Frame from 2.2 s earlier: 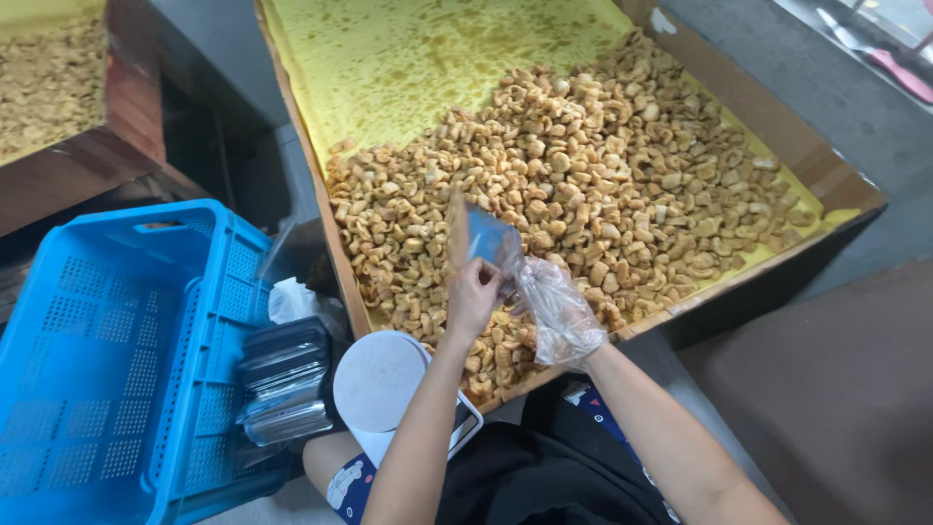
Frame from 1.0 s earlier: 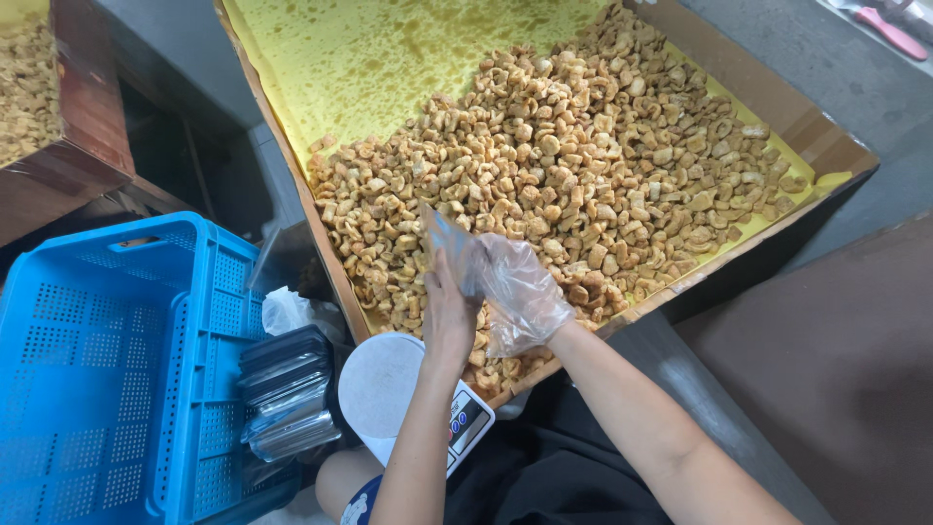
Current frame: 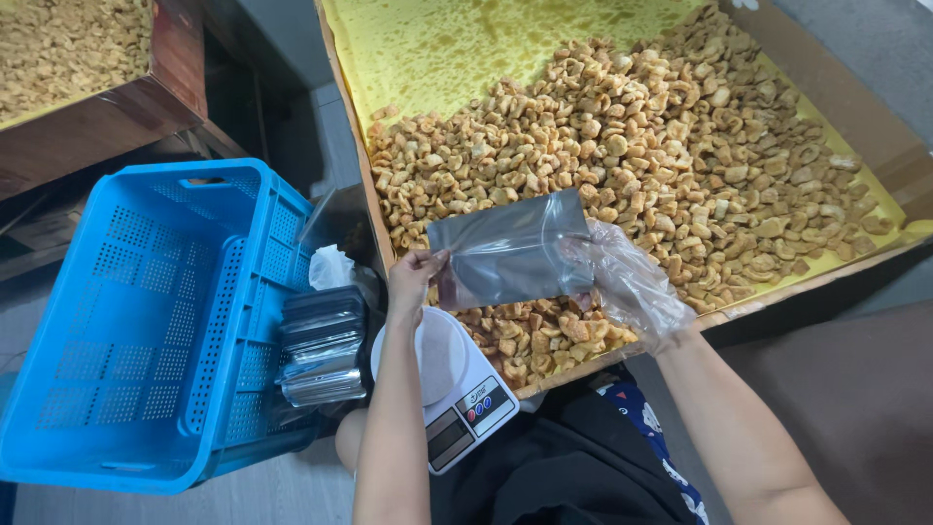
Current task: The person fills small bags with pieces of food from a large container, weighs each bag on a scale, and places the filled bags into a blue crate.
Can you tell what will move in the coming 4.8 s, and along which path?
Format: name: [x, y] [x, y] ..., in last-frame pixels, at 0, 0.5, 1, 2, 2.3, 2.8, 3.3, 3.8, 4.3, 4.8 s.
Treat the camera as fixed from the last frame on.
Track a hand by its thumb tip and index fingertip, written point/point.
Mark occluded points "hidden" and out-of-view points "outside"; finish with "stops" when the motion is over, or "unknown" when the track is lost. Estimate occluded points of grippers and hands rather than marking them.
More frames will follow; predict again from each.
clear and silver zip pouch: [510, 251] [506, 242] [524, 236] [481, 223] [448, 213] [444, 199] [483, 222] [524, 230] [521, 233] [490, 240]
left hand: [444, 251]/[440, 257] [444, 249]/[436, 240] [451, 248]/[457, 253] [458, 224]/[470, 201] [418, 223]/[425, 182] [419, 214]/[427, 178] [470, 233]/[471, 194] [522, 225]/[515, 193] [506, 227]/[505, 191] [476, 241]/[454, 192]
right hand: [561, 244]/[558, 243] [564, 241]/[556, 223] [582, 231]/[581, 226] [519, 209]/[503, 185] [521, 175]/[544, 133] [522, 213]/[515, 189] [542, 158]/[533, 164] [516, 135]/[518, 133] [570, 166]/[548, 146] [568, 326]/[572, 269]

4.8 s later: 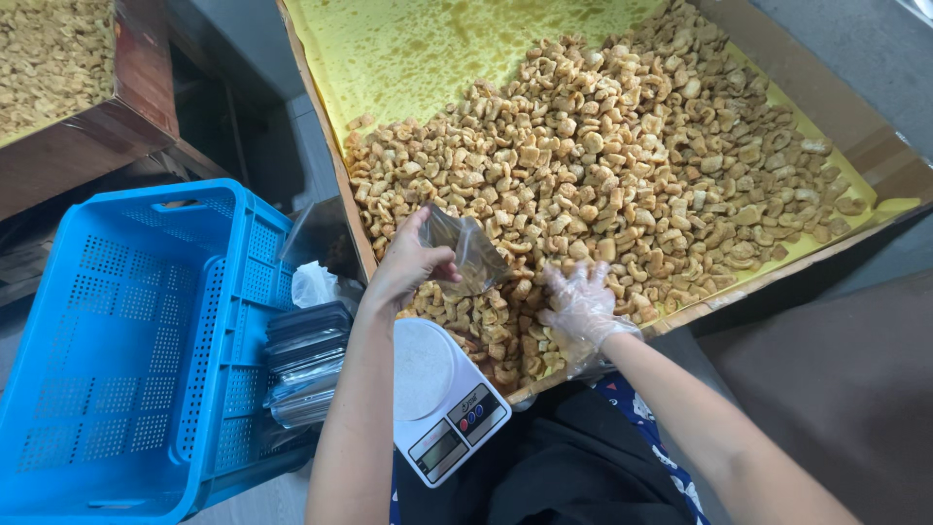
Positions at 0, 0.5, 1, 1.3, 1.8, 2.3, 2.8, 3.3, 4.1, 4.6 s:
clear and silver zip pouch: [464, 252] [459, 253] [473, 237] [474, 235] [471, 243] [450, 241] [418, 254] [434, 247] [475, 237] [456, 243]
handful of golden snack pieces: hidden [556, 305] [476, 176] [449, 176] [452, 221] hidden hidden hidden hidden hidden
handful of golden snack pieces: hidden hidden hidden hidden hidden hidden [499, 280] [519, 269] [448, 212] hidden
left hand: [448, 256]/[424, 207] [440, 259]/[419, 211] [463, 247]/[443, 196] [465, 245]/[446, 196] [464, 247]/[452, 196] [430, 246]/[409, 199] [399, 258]/[377, 215] [421, 258]/[399, 208] [462, 249]/[448, 199] [443, 251]/[424, 201]
right hand: [550, 331]/[550, 274] [548, 333]/[545, 296] [482, 152]/[477, 148] [444, 136]/[434, 155] [456, 185]/[439, 159] [515, 263]/[511, 199] [497, 308]/[487, 254] [491, 271]/[487, 256] [441, 162]/[426, 168] [530, 301]/[522, 267]

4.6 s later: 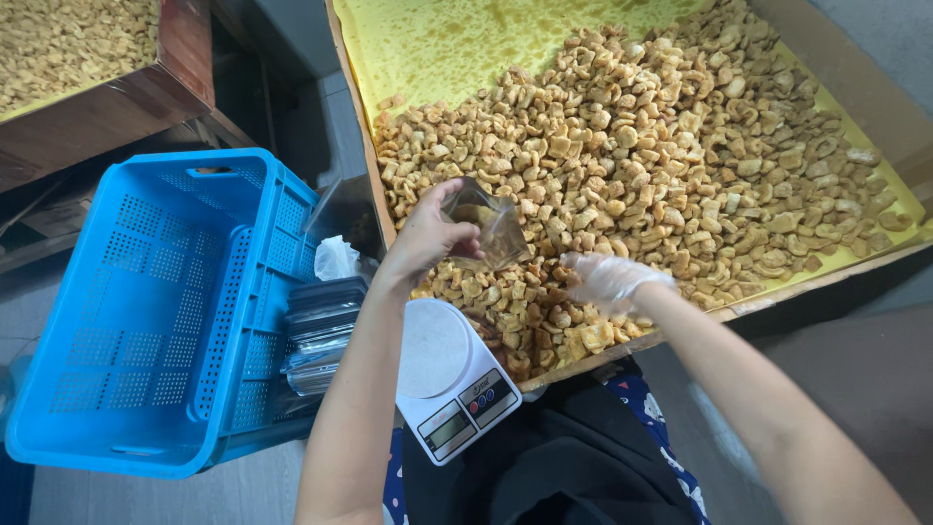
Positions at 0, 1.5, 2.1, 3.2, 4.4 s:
clear and silver zip pouch: [488, 226] [519, 233] [516, 234] [490, 236] [499, 242]
left hand: [476, 233]/[459, 182] [498, 237]/[489, 186] [495, 230]/[498, 185] [473, 237]/[465, 189] [477, 242]/[481, 195]
right hand: [557, 292]/[551, 257] [494, 195]/[481, 183] [543, 213]/[494, 204] [569, 302]/[562, 297] [523, 214]/[502, 183]

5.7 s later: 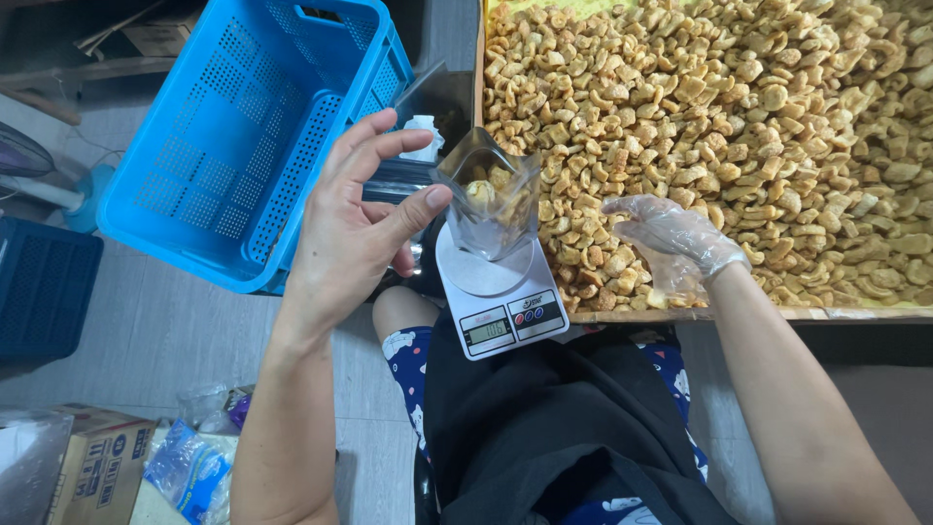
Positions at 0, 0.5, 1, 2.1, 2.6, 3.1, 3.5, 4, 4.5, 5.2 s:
clear and silver zip pouch: [491, 200] [505, 187] [535, 82] outside outside outside [518, 3] [538, 21] [597, 82] [576, 149]
left hand: [445, 196]/[426, 144] [493, 199]/[476, 186] [488, 22]/outside [526, 100]/[447, 15] [572, 102]/outside [578, 107]/outside [511, 108]/[479, 35] [546, 92]/outside outside/[538, 24] [552, 131]/[567, 95]
right hand: [614, 232]/[608, 212] [600, 237]/[590, 233] [622, 150]/[587, 132] [611, 121]/[587, 101] [632, 123]/[594, 96] [622, 126]/[583, 106] [621, 125]/[582, 98] [629, 123]/[584, 102] [670, 145]/[643, 120] [583, 249]/[583, 204]

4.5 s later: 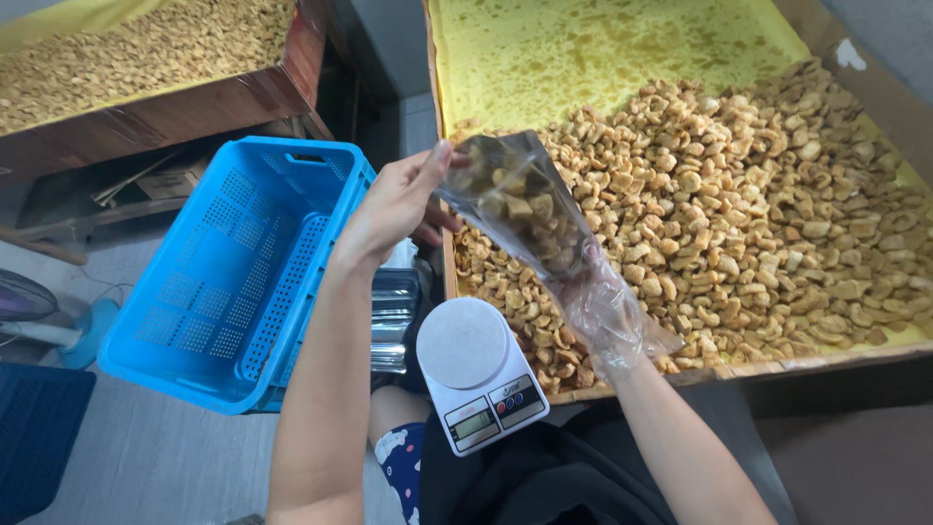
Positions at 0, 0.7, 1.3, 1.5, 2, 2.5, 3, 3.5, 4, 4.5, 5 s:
clear and silver zip pouch: [518, 204] [516, 252] [531, 257] [544, 260] [540, 259] [483, 277] [437, 318] [429, 319] [429, 319] [434, 327] [433, 330]
handful of golden snack pieces: hidden hidden [597, 220] [543, 205] hidden hidden hidden hidden hidden hidden hidden
left hand: [444, 156]/[464, 168] [495, 239]/[503, 209] [515, 250]/[522, 213] [530, 249]/[537, 222] [527, 254]/[548, 219] [454, 280]/[461, 235] [407, 309]/[408, 277] [379, 296]/[384, 271] [390, 308]/[368, 255] [455, 363]/[363, 293] [462, 352]/[382, 288]
right hand: [589, 243]/[567, 223] [546, 332]/[540, 291] [579, 229]/[575, 215] [536, 206]/[529, 189] [539, 239]/[544, 198] [577, 226]/[569, 187] [546, 281]/[532, 261] [558, 295]/[547, 270] [556, 297]/[547, 276] [429, 304]/[423, 281] [426, 313]/[435, 282]

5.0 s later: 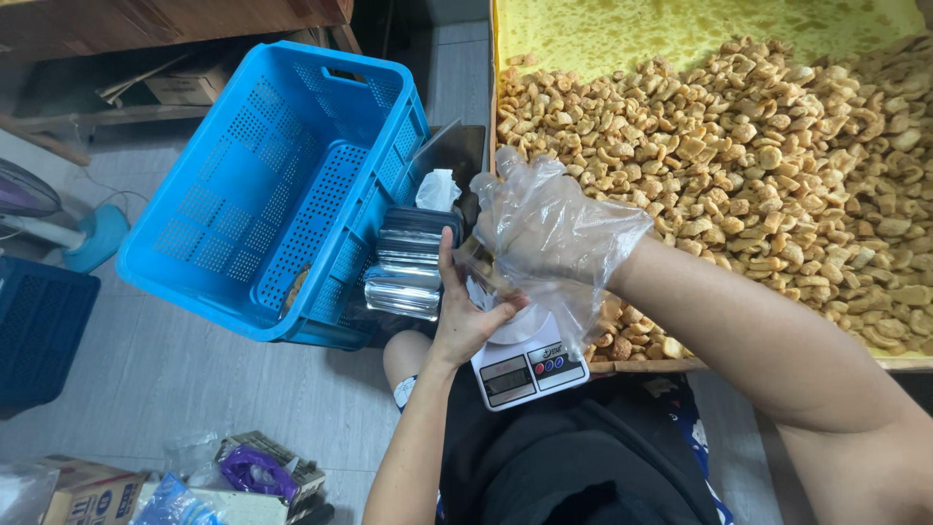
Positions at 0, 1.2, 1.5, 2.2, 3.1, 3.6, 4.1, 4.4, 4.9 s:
clear and silver zip pouch: [493, 281] [496, 281] [508, 263] [535, 269] [575, 408] [571, 412] [571, 412] [570, 408] [407, 263]
left hand: [519, 309]/[443, 230] [521, 309]/[449, 229] [529, 310]/[447, 227] [522, 233]/[508, 236] [544, 351]/[542, 314] [574, 329]/[565, 319] [507, 358]/[497, 353] [474, 359]/[465, 347] [349, 229]/[361, 222]
right hand: [501, 263]/[514, 230] [495, 263]/[510, 230] [545, 237]/[535, 204] [586, 249]/[566, 205] [619, 333]/[583, 317] [596, 327]/[596, 328] [587, 332]/[580, 335] [590, 325]/[590, 329] [408, 194]/[374, 172]

